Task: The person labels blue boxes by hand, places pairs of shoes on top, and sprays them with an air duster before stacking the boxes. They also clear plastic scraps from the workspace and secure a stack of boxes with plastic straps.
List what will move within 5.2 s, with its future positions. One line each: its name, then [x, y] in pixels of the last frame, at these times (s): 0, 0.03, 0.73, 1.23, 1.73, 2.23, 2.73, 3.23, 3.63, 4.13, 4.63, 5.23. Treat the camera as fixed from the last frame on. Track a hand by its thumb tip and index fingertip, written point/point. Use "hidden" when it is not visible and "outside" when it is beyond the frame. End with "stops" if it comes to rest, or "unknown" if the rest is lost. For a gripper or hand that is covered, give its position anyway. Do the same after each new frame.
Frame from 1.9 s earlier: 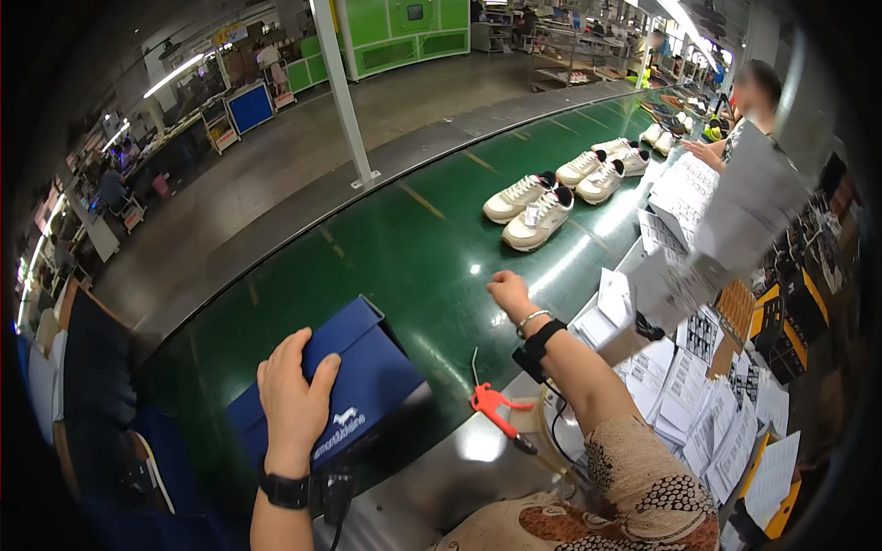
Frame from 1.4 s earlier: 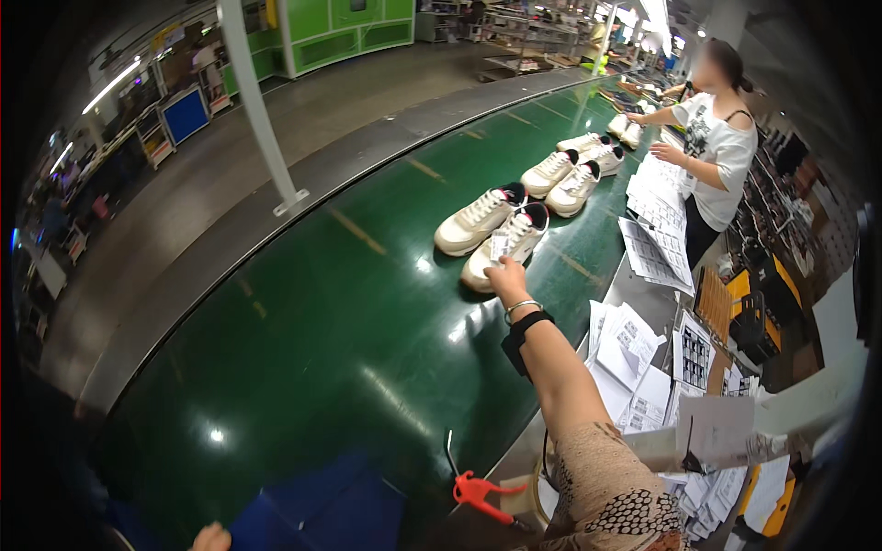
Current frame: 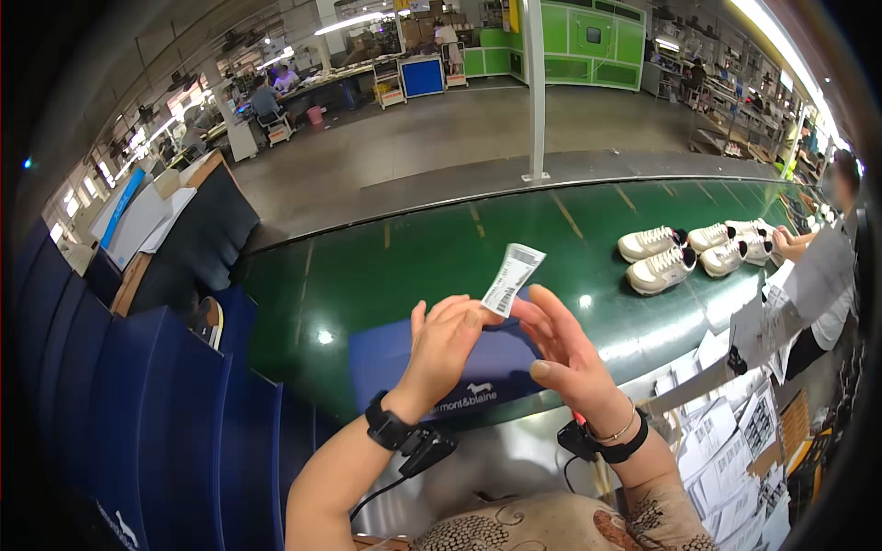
blue shoe box: [441, 361] [436, 369] [425, 404] [428, 397] [420, 404] [408, 418] [401, 429] [469, 340] [527, 277] [505, 281] [502, 276] [480, 308]
white barcode label: [513, 280] [505, 288] [505, 355] [494, 370] [483, 376] [469, 386] [461, 390] [406, 318] hidden hidden hidden hidden
white sneaker with red heel: [661, 270] [661, 270] [661, 270] [661, 270] [661, 270] [661, 270] [661, 270] [661, 270] [642, 277] [638, 296] [640, 290] [498, 336]
white sneaker with red heel: [649, 244] [649, 244] [649, 244] [649, 244] [649, 244] [649, 244] [649, 244] [649, 244] [649, 244] [631, 253] [629, 251] [481, 288]
left hand: [485, 326]/[490, 324] [483, 326]/[489, 324] [488, 365]/[474, 367] [479, 383]/[453, 385] [466, 387]/[444, 388] [453, 385]/[434, 377] [441, 417]/[447, 354] [381, 301]/[369, 273] [503, 369]/[505, 333] [504, 390]/[483, 344] [523, 376]/[501, 331] [435, 323]/[423, 315]
right hand: [530, 372]/[530, 288] [530, 372]/[530, 288] [523, 347]/[534, 309] [513, 364]/[520, 346] [503, 375]/[508, 358] [490, 372]/[512, 321] [487, 389]/[513, 333] [569, 371]/[575, 358] [621, 295]/[628, 290] [648, 263]/[661, 251] [648, 260]/[652, 258] [531, 284]/[535, 280]

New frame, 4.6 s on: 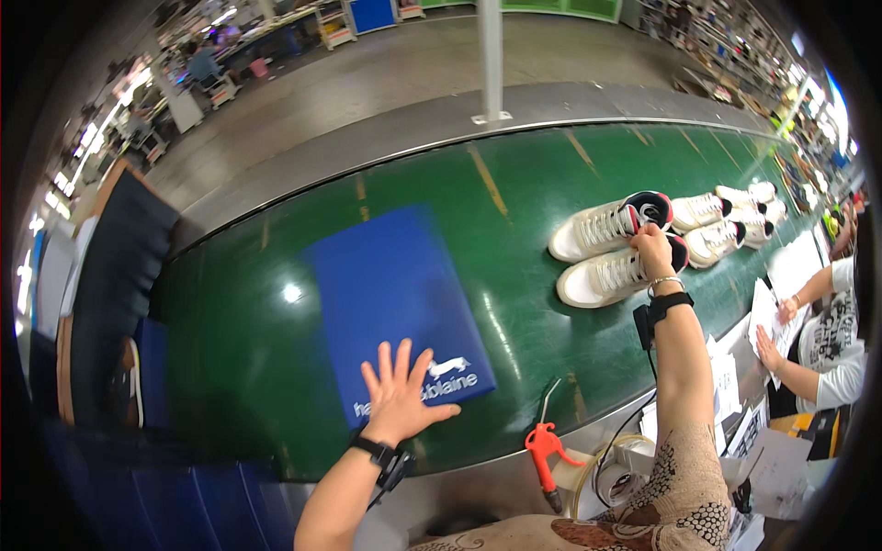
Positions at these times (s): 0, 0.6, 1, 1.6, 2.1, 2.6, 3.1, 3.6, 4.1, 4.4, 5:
blue shoe box: [397, 314] [327, 425] [327, 425] [327, 425] [327, 425] [327, 425] [327, 425] [327, 425] [352, 368] [313, 340] [296, 386]
red air duster gun: [544, 450] [544, 450] [552, 458] [541, 436] [478, 452] [491, 457] [463, 481] [479, 500] [507, 436] [522, 433] [537, 427]
white sneaker with red heel: [617, 274] [383, 414] [379, 404] [372, 401] [372, 401] [364, 401] [357, 401] [346, 396] [269, 373] stops
white sneaker with red heel: [606, 229] [347, 357] [349, 344] [353, 337] [336, 325] [259, 301] stops
left hand: [452, 411]/[423, 354] [323, 370]/[319, 346] [312, 380]/[327, 369] [320, 366]/[327, 362] [290, 343]/[293, 340] [316, 417]/[320, 408] [305, 407]/[314, 399] [318, 414]/[288, 401] [433, 419]/[444, 408] [375, 389]/[385, 370] unknown
right hand: [631, 241]/[636, 238] [444, 320]/[454, 306] [530, 410]/[554, 376] [521, 461]/[533, 419] [461, 486]/[467, 445] [474, 498]/[481, 463] [450, 510]/[453, 473] [478, 511]/[478, 478] [498, 457]/[517, 424] [518, 457]/[536, 425] [533, 453]/[544, 417]

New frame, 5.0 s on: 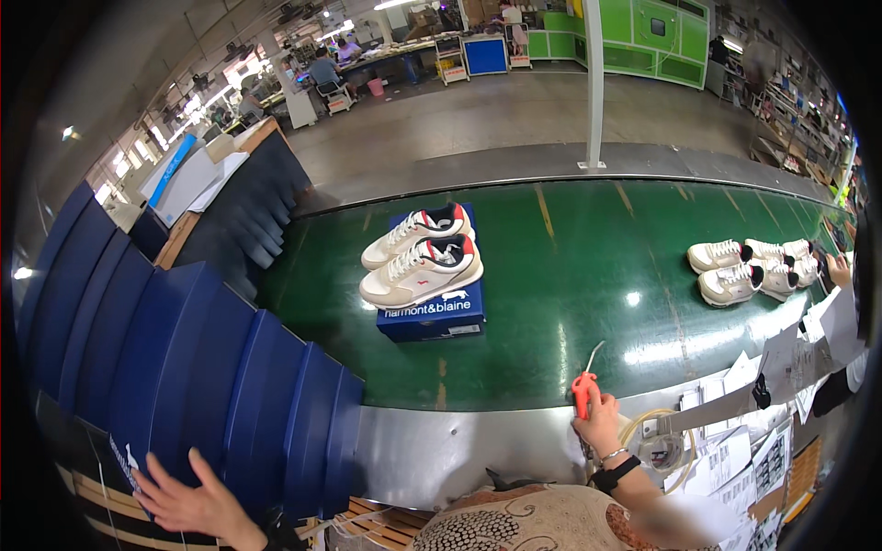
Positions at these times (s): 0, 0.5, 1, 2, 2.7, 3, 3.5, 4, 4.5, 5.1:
blue shoe box: [186, 386] [214, 357] [526, 262] [550, 272] [554, 285] [564, 278] [573, 305] stops
red air duster gun: [586, 394] [625, 392] [627, 394] [651, 403] stops
white barcode label: hidden hidden hidden [703, 290] [707, 248] [654, 211] [638, 273] [637, 304] [630, 308] [631, 311]
left hand: [185, 449]/[149, 451] [169, 474]/[133, 482] [422, 258]/[398, 216] [574, 238]/[575, 219] [572, 258]/[576, 240] [604, 266]/[597, 247] [620, 288]/[610, 288] [623, 316]/[605, 313] [614, 322]/[597, 318] [612, 322]/[595, 309]
right hand: [577, 422]/[592, 389] [611, 413]/[629, 384] [609, 413]/[622, 396] [694, 288]/[706, 290] [702, 244]/[706, 246] [655, 261]/[666, 219] [640, 320]/[675, 269] [655, 301]/[659, 282] [648, 306]/[652, 295] [644, 303]/[669, 264]

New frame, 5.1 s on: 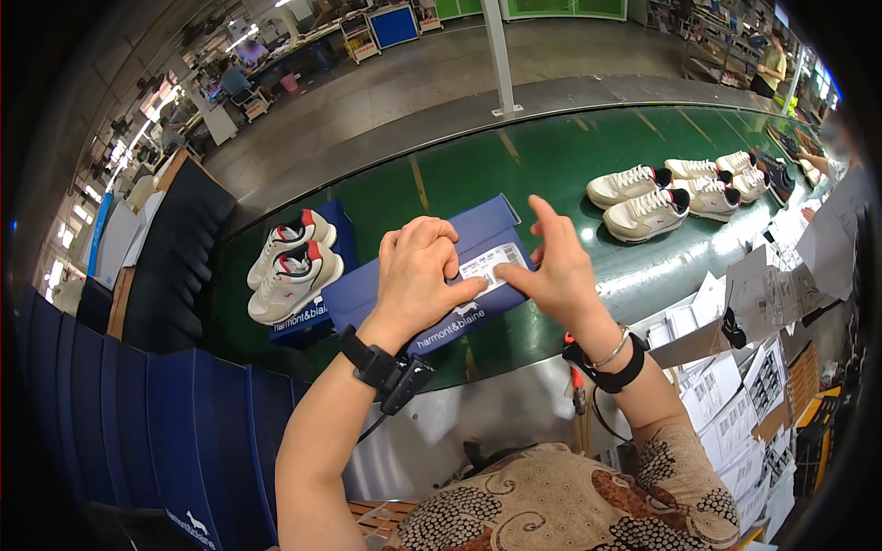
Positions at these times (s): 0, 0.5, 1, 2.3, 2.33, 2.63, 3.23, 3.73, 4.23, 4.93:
blue shoe box: [430, 280] [425, 290] [475, 292] [437, 259] [437, 259] [436, 267] stops
red air duster gun: [575, 365] [575, 365] [575, 365] [575, 365] [575, 365] [575, 365] [594, 345] [566, 351] [506, 332] [487, 329]
white sneaker with red heel: [645, 215] [645, 215] [645, 215] [550, 201] [535, 204] [451, 284] [457, 286] [454, 291] [453, 293] [444, 294]
white sneaker with red heel: [627, 186] [627, 186] [627, 186] [529, 152] [514, 153] [433, 238] [434, 242] stops
left hand: [475, 285]/[449, 275] [480, 301]/[470, 241] [507, 380]/[527, 366] [485, 322]/[458, 289] [479, 315]/[450, 286] [412, 301]/[394, 287] [409, 301]/[388, 295] [404, 308]/[380, 294] [407, 312]/[383, 297] [380, 253]/[368, 261]
right hand: [509, 257]/[531, 207] [525, 265]/[539, 225] [581, 238]/[589, 231] [581, 165]/[580, 161] [563, 164]/[562, 160] [474, 261]/[479, 245] [591, 375]/[611, 341] [576, 382]/[575, 339] [517, 364]/[517, 324] [505, 360]/[494, 322]

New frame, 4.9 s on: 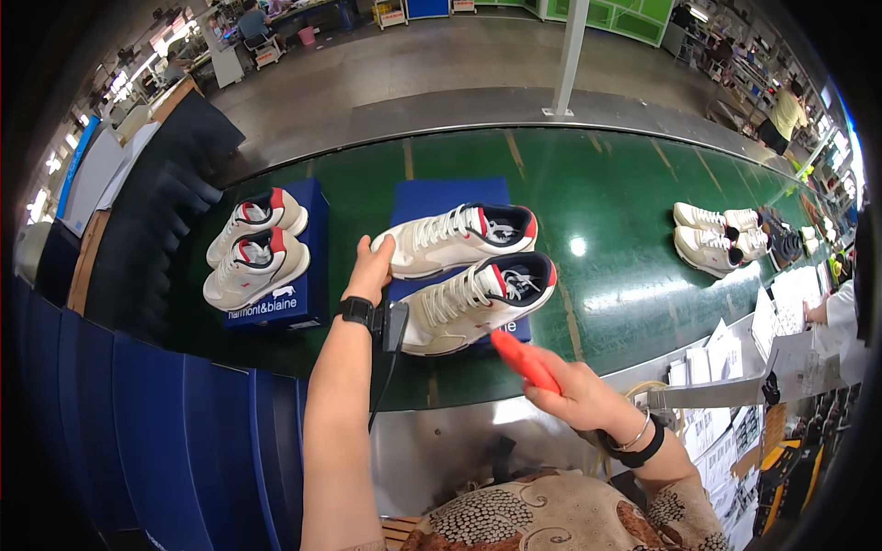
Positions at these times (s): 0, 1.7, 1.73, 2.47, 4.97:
blue shoe box: [455, 262] [455, 262] [455, 262] [454, 239] [422, 245]
blue shoe box: [186, 455] [186, 455] [186, 455] [186, 455] [285, 474]
red air duster gun: [525, 361] [574, 415] [569, 420] [564, 397] [633, 390]
white sneaker with red heel: [471, 304] [451, 314] [446, 311] [450, 290] [450, 290]
left hand: [390, 234]/[372, 238] [352, 292]/[365, 303] [348, 295]/[360, 304] [497, 321]/[485, 300] outside
right hand: [532, 393]/[523, 347] [575, 437]/[574, 414] [573, 437]/[570, 414] [571, 417]/[566, 389] unknown

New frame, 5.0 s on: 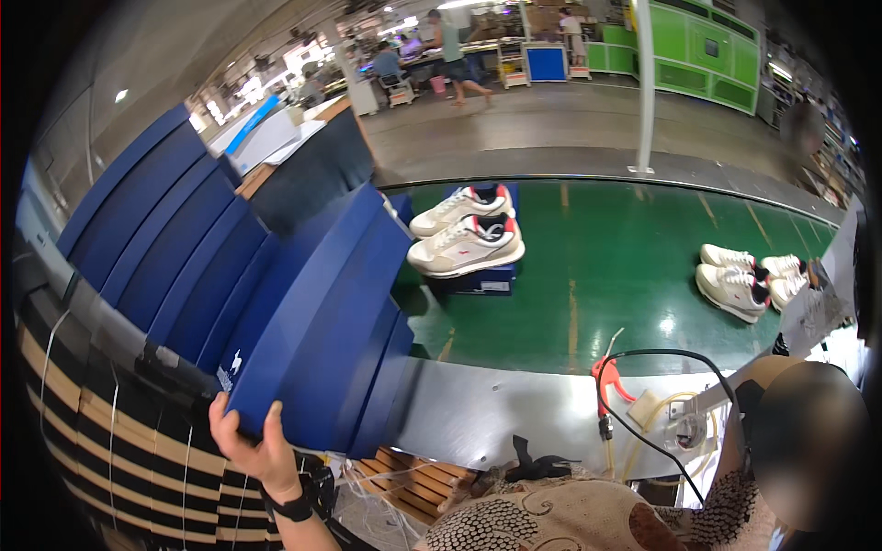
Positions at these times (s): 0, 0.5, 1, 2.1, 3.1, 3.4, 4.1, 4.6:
blue shoe box: [317, 324] [538, 277] [548, 258] [551, 282] [552, 295] [551, 291] [546, 291] [536, 294]
white barcode label: hidden hidden hidden [634, 206] [621, 290] [614, 282] [605, 293] [598, 297]
left hand: [268, 406]/[232, 407] [472, 229]/[445, 208] [570, 222]/[560, 195] [588, 255]/[580, 241] [598, 287]/[588, 289] [594, 297]/[580, 296] [581, 302]/[568, 304] [586, 284]/[584, 247]

